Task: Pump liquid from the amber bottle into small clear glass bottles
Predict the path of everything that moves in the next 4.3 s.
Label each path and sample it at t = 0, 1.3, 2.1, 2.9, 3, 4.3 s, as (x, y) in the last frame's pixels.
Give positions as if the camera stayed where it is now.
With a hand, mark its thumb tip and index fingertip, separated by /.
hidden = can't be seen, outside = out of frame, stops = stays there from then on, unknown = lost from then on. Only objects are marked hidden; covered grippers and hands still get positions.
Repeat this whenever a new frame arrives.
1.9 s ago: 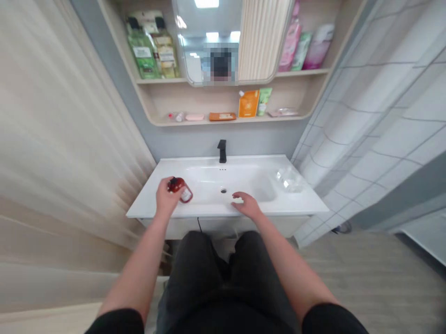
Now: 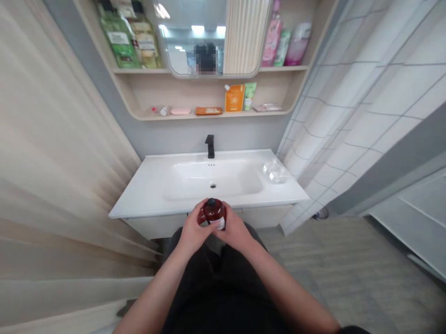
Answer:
amber bottle with white label: (214, 214) (289, 184) stops
small black bottle cap: (212, 202) (294, 173) stops
small clear glass bottle: (278, 174) (278, 174) (278, 174) (225, 184) (214, 195) (221, 229)
white pump top with tube: hidden hidden hidden (232, 171) (220, 182) (220, 217)
left hand: (221, 224)/(211, 201) (179, 196)/(176, 197) (177, 197)/(176, 198) (202, 199)/(199, 181) (210, 204)/(207, 182) (220, 222)/(224, 214)
right hand: (212, 229)/(215, 204) (234, 192)/(234, 188) (280, 174)/(283, 172) (232, 177)/(232, 172) (220, 185)/(218, 182) (218, 244)/(218, 212)

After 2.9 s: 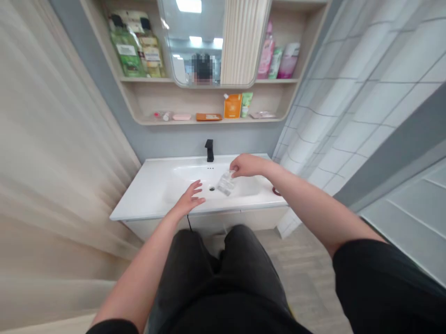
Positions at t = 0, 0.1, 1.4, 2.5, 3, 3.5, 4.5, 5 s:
small clear glass bottle: (225, 186) (215, 196) (222, 226) (216, 231) (216, 227) (217, 225) (216, 224) (213, 223)
white pump top with tube: (231, 173) (221, 183) (219, 214) (211, 221) (210, 215) (211, 216) (201, 206) (183, 211)
left hand: (203, 200)/(200, 183) (211, 204)/(208, 184) (222, 220)/(225, 213) (219, 228)/(216, 199) (218, 221)/(211, 205) (221, 221)/(221, 203) (212, 207)/(210, 195) (190, 208)/(185, 202)
right hand: (231, 179)/(231, 174) (221, 187)/(218, 183) (220, 240)/(219, 212) (212, 244)/(210, 215) (212, 241)/(212, 214) (212, 238)/(214, 211) stops

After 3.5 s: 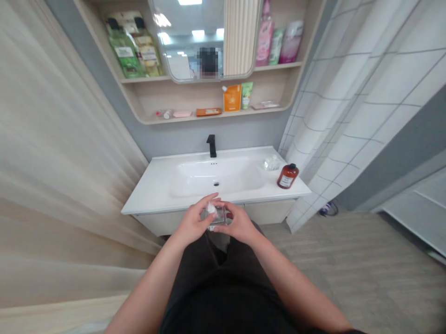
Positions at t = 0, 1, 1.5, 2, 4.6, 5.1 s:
amber bottle with white label: (287, 176) (287, 176) (287, 176) (287, 176) (249, 188) (220, 252)
small black bottle cap: (293, 166) (293, 166) (293, 166) (293, 166) (251, 178) (215, 243)
small clear glass bottle: (217, 217) (216, 216) (214, 216) (221, 211) (142, 194) (142, 194)
white pump top with tube: (211, 209) (203, 199) (185, 202) (153, 181) stops
left hand: (219, 213)/(219, 196) (208, 199)/(208, 188) (189, 201)/(185, 195) (155, 184)/(151, 185) (171, 200)/(172, 195) (218, 244)/(233, 231)
right hand: (211, 229)/(214, 204) (213, 229)/(216, 204) (211, 228)/(214, 206) (215, 217)/(219, 200) (243, 199)/(248, 183) (234, 275)/(212, 240)

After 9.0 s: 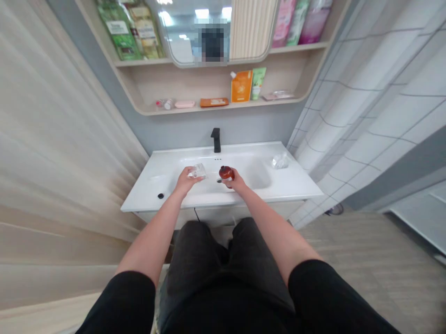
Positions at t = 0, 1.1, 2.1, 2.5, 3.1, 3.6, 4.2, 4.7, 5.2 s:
small clear glass bottle: (197, 173) (208, 174) (209, 175) (208, 174) (207, 174) (207, 174) (207, 174) (207, 173) (208, 170)
left hand: (204, 177)/(195, 169) (210, 179)/(208, 167) (205, 179)/(212, 166) stops

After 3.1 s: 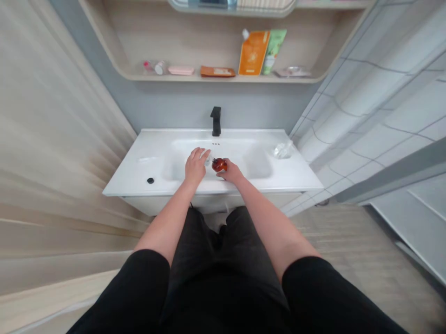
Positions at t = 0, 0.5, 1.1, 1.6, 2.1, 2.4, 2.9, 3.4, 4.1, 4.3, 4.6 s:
small clear glass bottle: (205, 160) (205, 159) (205, 159) (204, 158) (205, 155) (205, 153) (207, 149) (210, 144) (212, 140) (214, 139) (216, 138)
left hand: (200, 163)/(210, 151) (201, 163)/(211, 151) (201, 162)/(212, 152) (201, 162)/(212, 152) (202, 160)/(213, 152) (202, 158)/(214, 150) (204, 156)/(216, 148) (207, 152)/(219, 144) (210, 148)/(223, 145) (214, 147)/(225, 145) (218, 147)/(228, 146)
right hand: (217, 175)/(221, 162) (217, 175)/(220, 161) (217, 175)/(220, 161) (217, 175)/(220, 162) (217, 174)/(220, 161) (216, 173)/(220, 159) (216, 172)/(220, 158) (215, 170)/(221, 156) (216, 168)/(222, 154) stops

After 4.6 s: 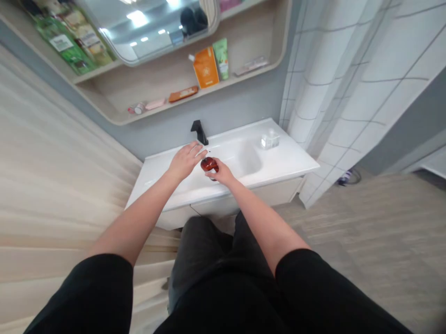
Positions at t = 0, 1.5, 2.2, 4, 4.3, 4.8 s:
small black bottle cap: hidden hidden hidden (154, 199) (157, 198) (164, 192)
small clear glass bottle: (194, 150) (197, 147) (196, 148) (135, 200) stops
left hand: (197, 158)/(207, 154) (199, 158)/(208, 156) (198, 159)/(207, 157) (159, 200)/(153, 193) (159, 198)/(159, 194) (168, 191)/(166, 188)

